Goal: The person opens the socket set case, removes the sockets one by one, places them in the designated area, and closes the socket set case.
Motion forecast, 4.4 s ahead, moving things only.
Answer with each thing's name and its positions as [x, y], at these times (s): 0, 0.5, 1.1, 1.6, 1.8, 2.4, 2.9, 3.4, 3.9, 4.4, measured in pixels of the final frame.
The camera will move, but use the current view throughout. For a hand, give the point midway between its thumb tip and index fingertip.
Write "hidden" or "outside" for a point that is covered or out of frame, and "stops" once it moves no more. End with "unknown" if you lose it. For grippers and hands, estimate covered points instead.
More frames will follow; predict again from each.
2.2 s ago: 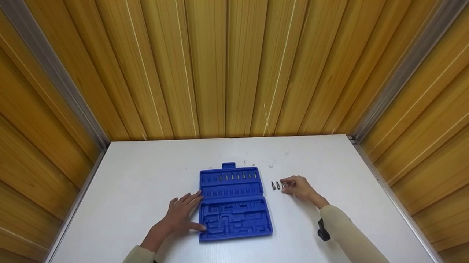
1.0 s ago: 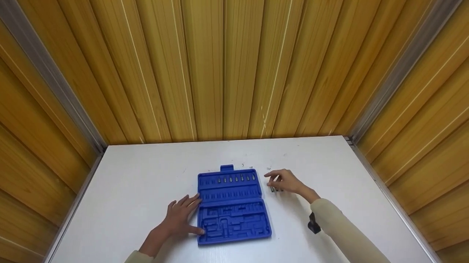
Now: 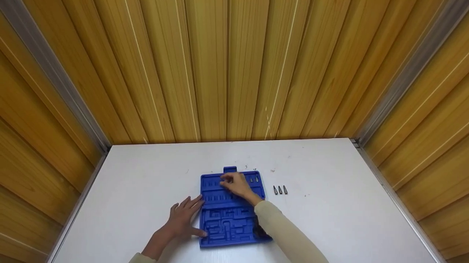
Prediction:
small metal bit socket: [222, 181] [222, 181] [222, 179] [222, 180] [227, 177] [253, 173] [273, 172] [289, 176] [291, 188] [291, 189]
right hand: [225, 182] [226, 181] [225, 181] [226, 184] [230, 181] [256, 176] [276, 173] [291, 178] [293, 190] [293, 192]

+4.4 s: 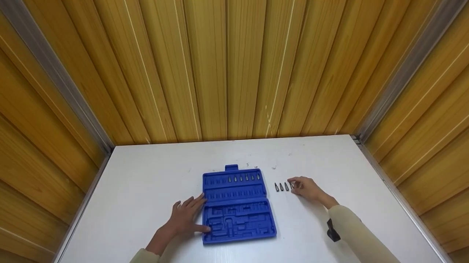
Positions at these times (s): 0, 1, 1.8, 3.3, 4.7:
small metal bit socket: [229, 179] [229, 179] [229, 179] [231, 178] [262, 171]
right hand: [294, 189] [274, 182] [236, 179] [234, 182] [265, 172]

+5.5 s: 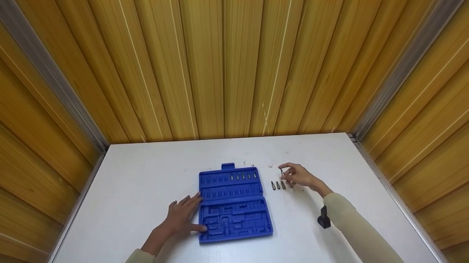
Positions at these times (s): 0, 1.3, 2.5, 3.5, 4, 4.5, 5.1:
small metal bit socket: [282, 172] [296, 183] hidden [298, 184] stops
right hand: [284, 175] [298, 186] [262, 182] [235, 178] stops

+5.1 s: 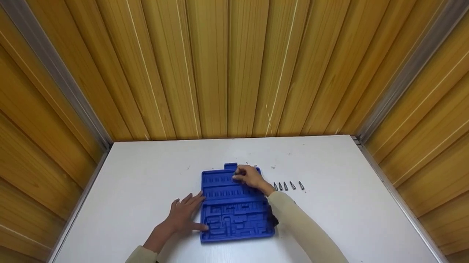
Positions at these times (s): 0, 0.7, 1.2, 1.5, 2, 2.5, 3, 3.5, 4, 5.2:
small metal bit socket: [234, 175] [249, 171] [267, 169] [281, 170] [297, 175] [308, 182] stops
right hand: [240, 179] [251, 174] [270, 172] [284, 174] [300, 179] [311, 185] [310, 189] [309, 188] [312, 188] [251, 175]

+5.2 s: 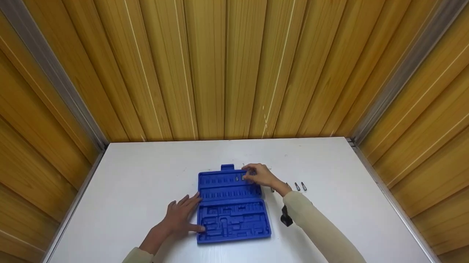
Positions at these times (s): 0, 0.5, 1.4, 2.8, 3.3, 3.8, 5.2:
small metal bit socket: [237, 178] [237, 177] [237, 175] [250, 172] [262, 172] [275, 174] [306, 177]
right hand: [248, 176] [241, 176] [241, 179] [253, 175] [264, 175] [277, 177] [312, 181]

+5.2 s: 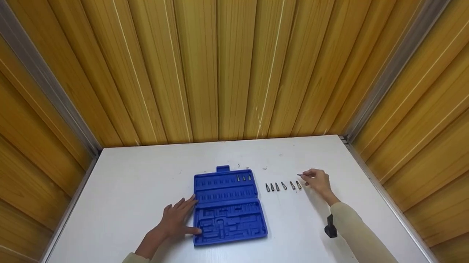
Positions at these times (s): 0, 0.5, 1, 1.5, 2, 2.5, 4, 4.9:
small metal bit socket: [300, 175] [306, 184] [303, 185] stops
right hand: [307, 179] [310, 188] [307, 184] [298, 178] [275, 177] [255, 179] [242, 179] [240, 182]

